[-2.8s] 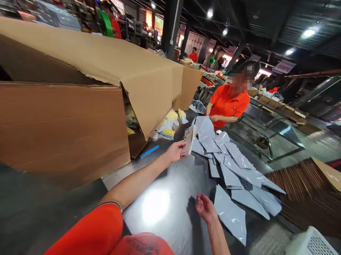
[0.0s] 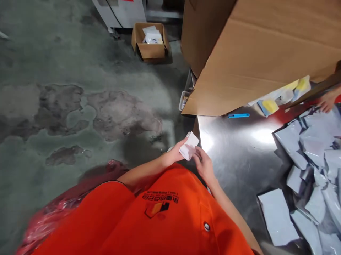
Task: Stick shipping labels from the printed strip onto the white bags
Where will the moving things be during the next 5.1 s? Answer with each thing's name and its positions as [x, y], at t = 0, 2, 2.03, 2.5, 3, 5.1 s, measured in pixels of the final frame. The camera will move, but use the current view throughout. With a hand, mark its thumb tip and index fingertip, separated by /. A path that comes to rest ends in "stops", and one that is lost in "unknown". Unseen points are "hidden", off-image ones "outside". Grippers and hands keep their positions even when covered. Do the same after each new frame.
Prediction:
strip of printed shipping labels: [189, 146] [228, 153] [230, 154] [240, 155] [223, 152] [224, 159]
white mailer bag: [278, 216] [281, 214] [280, 211] [242, 149] [260, 143] [260, 143]
right hand: [192, 156]/[194, 148] [260, 202]/[275, 201] [259, 198]/[273, 198] [228, 150]/[238, 147] [230, 150]/[224, 148] unknown

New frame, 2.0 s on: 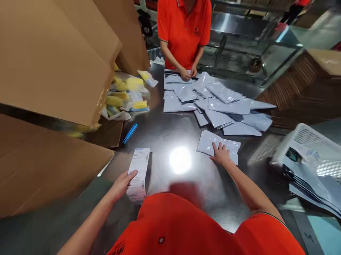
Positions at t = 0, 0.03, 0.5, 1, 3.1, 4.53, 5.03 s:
strip of printed shipping labels: [139, 174] [140, 172] [130, 174] [121, 188] [124, 193] [123, 173] [143, 186]
white mailer bag: [218, 147] [216, 146] [150, 153] [128, 151] stops
left hand: [140, 171]/[140, 173] [140, 171]/[141, 173] [130, 174]/[138, 175] unknown
right hand: [208, 155]/[212, 142] [205, 154]/[210, 141] [151, 162]/[156, 149] [122, 181]/[122, 182] unknown

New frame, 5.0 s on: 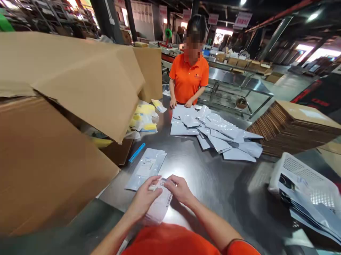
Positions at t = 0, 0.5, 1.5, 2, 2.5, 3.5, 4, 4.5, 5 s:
strip of printed shipping labels: [159, 202] [162, 205] [147, 206] [157, 189] [139, 179] [147, 210] [128, 225] [156, 179] [149, 181]
white mailer bag: [204, 142] [207, 137] [163, 171] [158, 167] [142, 178] stops
white mailer bag: hidden [183, 130] [183, 130] [183, 130] [181, 129] [161, 171] [162, 177] hidden hidden
white mailer bag: hidden hidden hidden hidden hidden hidden [204, 140] [204, 140] [176, 167]
left hand: [163, 188]/[160, 180] [164, 191]/[165, 192] [145, 210]/[146, 215] [154, 189]/[157, 191] [145, 167]/[146, 172] [148, 200]/[145, 207] [124, 229]/[121, 231] [153, 182]/[152, 185] [147, 182]/[146, 186]
right hand: [164, 183]/[163, 184] [192, 152]/[193, 150] [174, 161]/[175, 157] [154, 183]/[155, 172] [185, 132]/[184, 131] [152, 199]/[154, 203] [166, 173]/[169, 168] unknown

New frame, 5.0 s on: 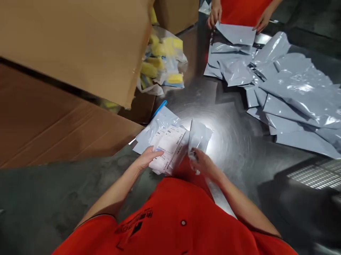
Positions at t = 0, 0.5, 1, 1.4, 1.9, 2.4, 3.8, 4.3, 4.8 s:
strip of printed shipping labels: [167, 149] [164, 175] [177, 175] [201, 168] [178, 150] [153, 160] [176, 183] [178, 188] [201, 186]
white mailer bag: [199, 140] [190, 155] [190, 155] [190, 142] [176, 139] [176, 139] [176, 139] [176, 139] hidden
white mailer bag: hidden hidden hidden hidden [270, 111] [215, 141] [187, 153] [187, 153] [183, 147]
white mailer bag: hidden hidden hidden hidden hidden [235, 147] [222, 185] stops
left hand: [164, 152]/[165, 151] [161, 191]/[166, 167] [175, 180]/[173, 178] [191, 181]/[194, 175] [183, 147]/[184, 147] [153, 165]/[155, 161] [175, 195]/[177, 170] [179, 190]/[173, 187] [186, 186]/[186, 181]
right hand: [191, 161]/[190, 148] [170, 170]/[174, 170] [203, 151]/[203, 150] [196, 144]/[203, 132] [266, 119]/[265, 117] [224, 150]/[222, 150] [183, 178]/[188, 177] [198, 173]/[198, 173] [191, 147]/[194, 142]

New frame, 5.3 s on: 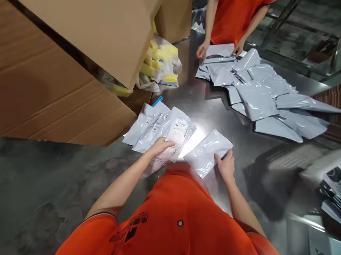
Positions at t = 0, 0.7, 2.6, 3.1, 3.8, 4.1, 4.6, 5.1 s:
strip of printed shipping labels: [169, 144] [164, 163] hidden [108, 172] [159, 158] [167, 160] [173, 151] [178, 166]
white mailer bag: [208, 153] [189, 154] [179, 136] [185, 136] [185, 136] [185, 136] [185, 136] hidden
white mailer bag: hidden hidden hidden hidden hidden hidden [246, 103] [185, 141]
left hand: [175, 144]/[176, 143] [162, 172]/[166, 164] unknown
right hand: [216, 153]/[228, 148] [190, 146]/[194, 134] [162, 140]/[164, 128] [128, 161]/[130, 158] [169, 145]/[170, 140] [171, 149]/[171, 149] [250, 115]/[254, 111] [183, 159]/[180, 153]

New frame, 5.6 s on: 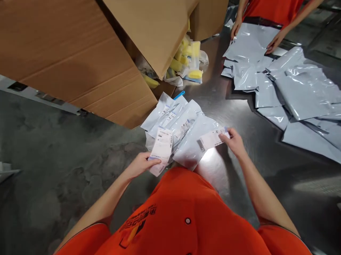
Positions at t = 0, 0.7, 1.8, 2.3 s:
strip of printed shipping labels: [161, 150] [191, 142] [175, 148] [172, 164]
white mailer bag: [197, 142] [200, 134] [200, 126] hidden
white mailer bag: hidden [272, 87] [202, 139] [199, 139]
left hand: [161, 161]/[162, 161] [192, 146]/[189, 150] [170, 155]/[171, 156] [178, 154]/[171, 158]
right hand: [220, 134]/[221, 132] [203, 135]/[201, 130] [189, 155]/[186, 141] [182, 156]/[182, 159]

